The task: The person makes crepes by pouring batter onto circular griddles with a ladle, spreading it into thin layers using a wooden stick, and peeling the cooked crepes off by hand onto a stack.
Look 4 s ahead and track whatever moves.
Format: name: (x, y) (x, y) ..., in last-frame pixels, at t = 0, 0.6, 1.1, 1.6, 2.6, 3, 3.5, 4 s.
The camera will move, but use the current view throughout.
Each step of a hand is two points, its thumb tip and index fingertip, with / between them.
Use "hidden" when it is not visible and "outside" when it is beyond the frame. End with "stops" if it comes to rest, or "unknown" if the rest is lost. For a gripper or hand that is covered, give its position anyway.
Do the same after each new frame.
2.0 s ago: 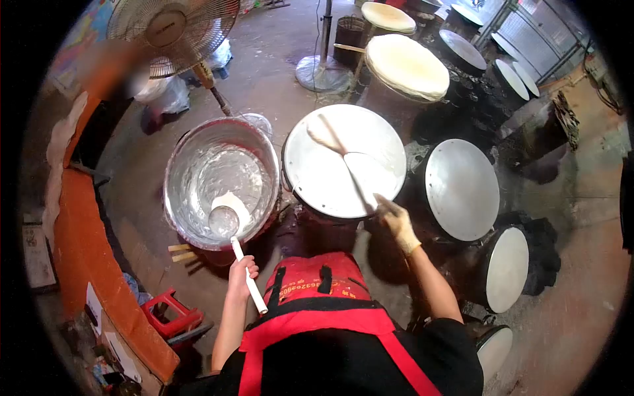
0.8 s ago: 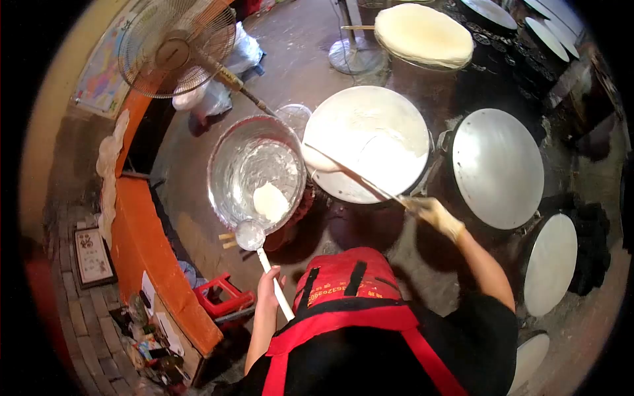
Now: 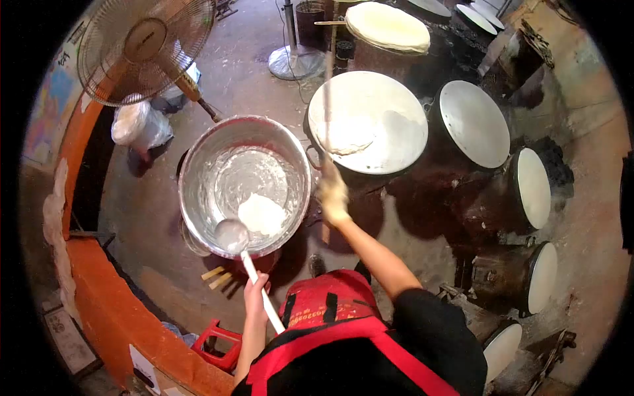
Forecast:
metal ladle with white handle: (251, 269) (247, 278) (275, 267) (322, 250) (352, 215) (351, 195) (356, 158) (291, 177)
wooden spreading stick: (328, 148) (356, 179) (382, 182) (418, 167) (406, 163) (402, 162) (390, 163) (410, 167)
left hand: (266, 276)/(263, 274) (260, 285)/(258, 279) (289, 272)/(286, 265) (336, 253)/(333, 248) (361, 221)/(358, 225) (359, 197)/(355, 203) (368, 155)/(370, 161) (299, 178)/(295, 183)
right hand: (326, 182)/(335, 162) (361, 192)/(349, 196) (388, 199)/(382, 195) (432, 190)/(425, 184) (416, 179)/(414, 171) (418, 191)/(416, 180) (407, 196)/(404, 183) (403, 210)/(408, 198)

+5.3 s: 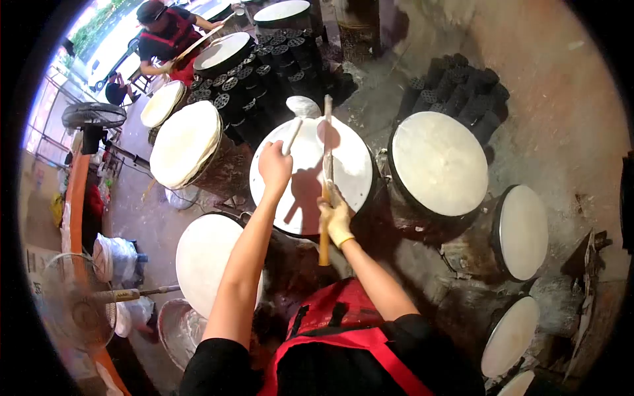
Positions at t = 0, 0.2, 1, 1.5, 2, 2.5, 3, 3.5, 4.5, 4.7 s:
metal ladle with white handle: (294, 136) (261, 181) (238, 286) (268, 292) (288, 316) (295, 327) (297, 314) (264, 315) (246, 354) (253, 350)
wooden spreading stick: (327, 180) (354, 198) (318, 187) (327, 176) (332, 165) (327, 180) (356, 204) (345, 243) (318, 244) (304, 259)
left hand: (284, 155)/(283, 150) (265, 186)/(263, 186) (252, 287)/(253, 291) (281, 287)/(281, 289) (298, 308)/(298, 308) (307, 320)/(306, 321) (310, 311)/(308, 311) (277, 319)/(275, 317) (259, 361)/(256, 352) (266, 355)/(265, 347)
right hand: (324, 205)/(330, 188) (350, 222)/(353, 209) (324, 206)/(324, 194) (346, 191)/(343, 184) (353, 171)/(347, 166) (359, 170)/(348, 167) (397, 197)/(386, 192) (381, 265)/(376, 252) (318, 254)/(314, 255) (312, 269)/(309, 256)

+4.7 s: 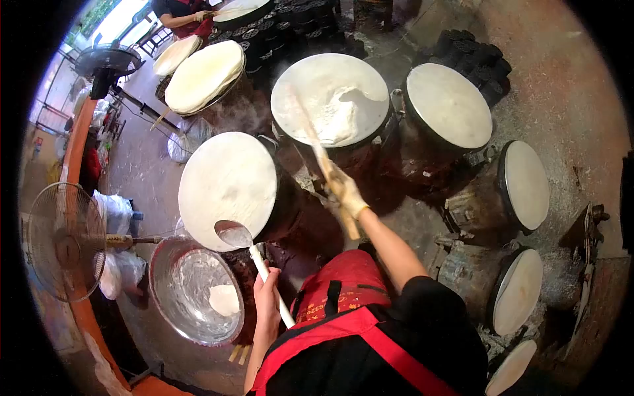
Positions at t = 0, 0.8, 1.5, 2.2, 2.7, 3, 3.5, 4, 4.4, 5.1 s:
metal ladle with white handle: (260, 265) (324, 214) (292, 223) (300, 150) (303, 147) (314, 206) (335, 231) (401, 275) (457, 291) (454, 290)
wooden spreading stick: (325, 163) (388, 107) (381, 139) (381, 146) (377, 132) (385, 141) (385, 183) (396, 277) (453, 296) (452, 292)
large round cooked crepe: (517, 292) (517, 292) (517, 292) (517, 292) (517, 292) (517, 292) (517, 292) (517, 292) (513, 297) (536, 378)
left hand: (275, 270)/(273, 263) (341, 219)/(339, 220) (305, 229)/(304, 231) (307, 149)/(303, 153) (309, 134)/(312, 136) (321, 195)/(320, 199) (344, 230)/(340, 237) (402, 276)/(401, 279) (457, 288)/(457, 294) (457, 286)/(456, 293)
right hand: (333, 172)/(330, 164) (397, 120)/(390, 117) (374, 153)/(376, 142) (379, 181)/(382, 170) (381, 149)/(379, 141) (390, 161)/(389, 148) (391, 233)/(400, 215) (451, 304)/(458, 300) (514, 292)/(516, 293) outside

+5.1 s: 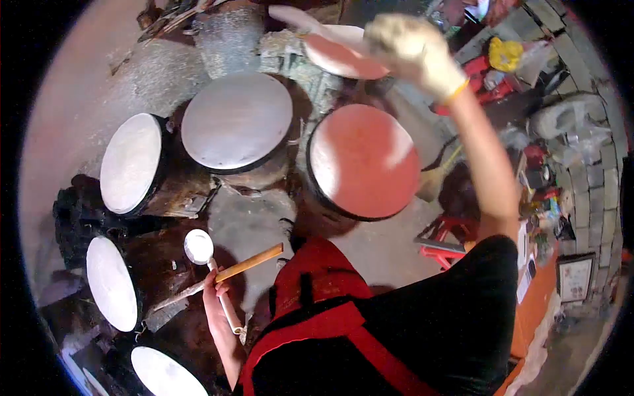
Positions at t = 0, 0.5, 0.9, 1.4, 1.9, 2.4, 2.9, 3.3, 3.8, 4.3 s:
metal ladle with white handle: (215, 277) (220, 275) (262, 286) (275, 304) (246, 231) (206, 193) (262, 262) (351, 367) (394, 387) (387, 387)
wooden spreading stick: (218, 278) (225, 276) (268, 286) (280, 301) (255, 231) (211, 197) (268, 262) (313, 374) outside outside
large round cooked crepe: (322, 30) (341, 159) (346, 158) (341, 153) (367, 8) (328, 44) (334, 52) stops
large round cooked crepe: (364, 160) hidden hidden hidden (371, 13) hidden hidden hidden hidden hidden
left hand: (211, 273)/(218, 270) (219, 271)/(225, 269) (253, 286)/(262, 281) (267, 303)/(273, 295) (240, 229)/(249, 223) (200, 195)/(208, 188) (256, 262)/(263, 256) (343, 366)/(350, 362) (391, 388)/(392, 386) (389, 387)/(387, 384)
right hand: (380, 51)/(375, 36) (358, 214)/(354, 206) (366, 137)/(367, 120) (350, 99)/(349, 93) outside (336, 69)/(333, 60) (277, 154)/(261, 146) (351, 343)/(330, 352) outside outside

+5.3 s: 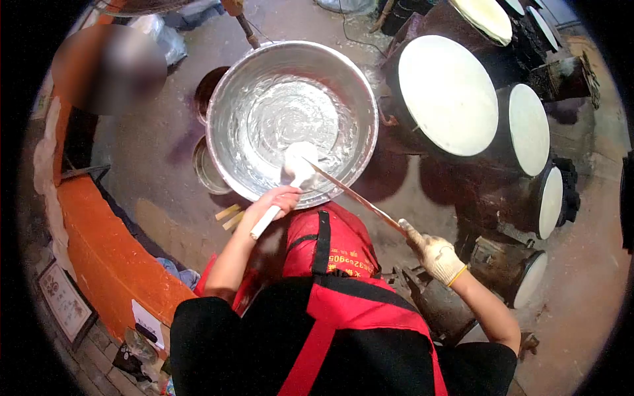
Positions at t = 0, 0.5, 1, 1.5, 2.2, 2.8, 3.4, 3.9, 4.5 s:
metal ladle with white handle: (287, 193) (197, 184) (458, 237) (467, 386) (409, 367) (467, 340) (478, 301) (467, 298) (445, 307)
wooden spreading stick: (374, 209) (386, 166) (464, 286) (392, 376) (390, 369) (401, 356) (399, 354) (411, 364) (416, 360)
left hand: (292, 189)/(297, 193) (217, 175)/(226, 173) (464, 238)/(460, 239) (468, 388)/(466, 386) (410, 368)/(415, 369) (460, 342)/(461, 339) (471, 302)/(472, 301) (460, 301)/(460, 299) (440, 311)/(438, 310)
right hand: (419, 250)/(406, 221) (449, 249)/(450, 242) (418, 317)/(437, 315) (366, 374)/(367, 363) (378, 360)/(379, 366) (404, 348)/(401, 350) (400, 347)/(399, 348) (406, 362)/(408, 363) (407, 360)/(412, 361)

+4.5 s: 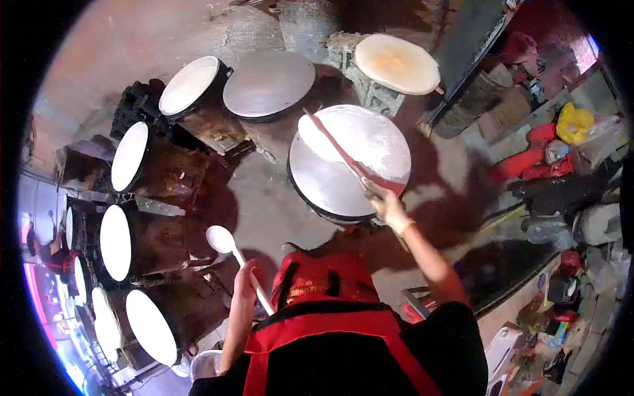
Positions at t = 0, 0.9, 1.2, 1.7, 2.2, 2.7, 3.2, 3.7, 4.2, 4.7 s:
metal ladle with white handle: (243, 263) (239, 261) (228, 232) (182, 252) (188, 256) (209, 259) (245, 268) (266, 258) (290, 247) (305, 220)
wooden spreading stick: (359, 175) (381, 201) (360, 226) (275, 166) (322, 209) (349, 214) (390, 196) (366, 208) (378, 218) (345, 238)
left hand: (252, 260)/(255, 261) (249, 265)/(252, 267) (233, 242)/(236, 240) (187, 257)/(192, 256) (190, 258)/(197, 258) (216, 259)/(220, 261) (257, 273)/(260, 274) (272, 269)/(274, 265) (295, 250)/(293, 253) (318, 229)/(326, 225)
right hand: (366, 195)/(364, 181) (406, 235)/(403, 224) (382, 276)/(378, 270) (268, 177)/(280, 169) (314, 214)/(318, 208) (343, 224)/(344, 220) (384, 215)/(391, 204) (362, 237)/(367, 226) (385, 253)/(386, 242) (351, 263)/(347, 257)

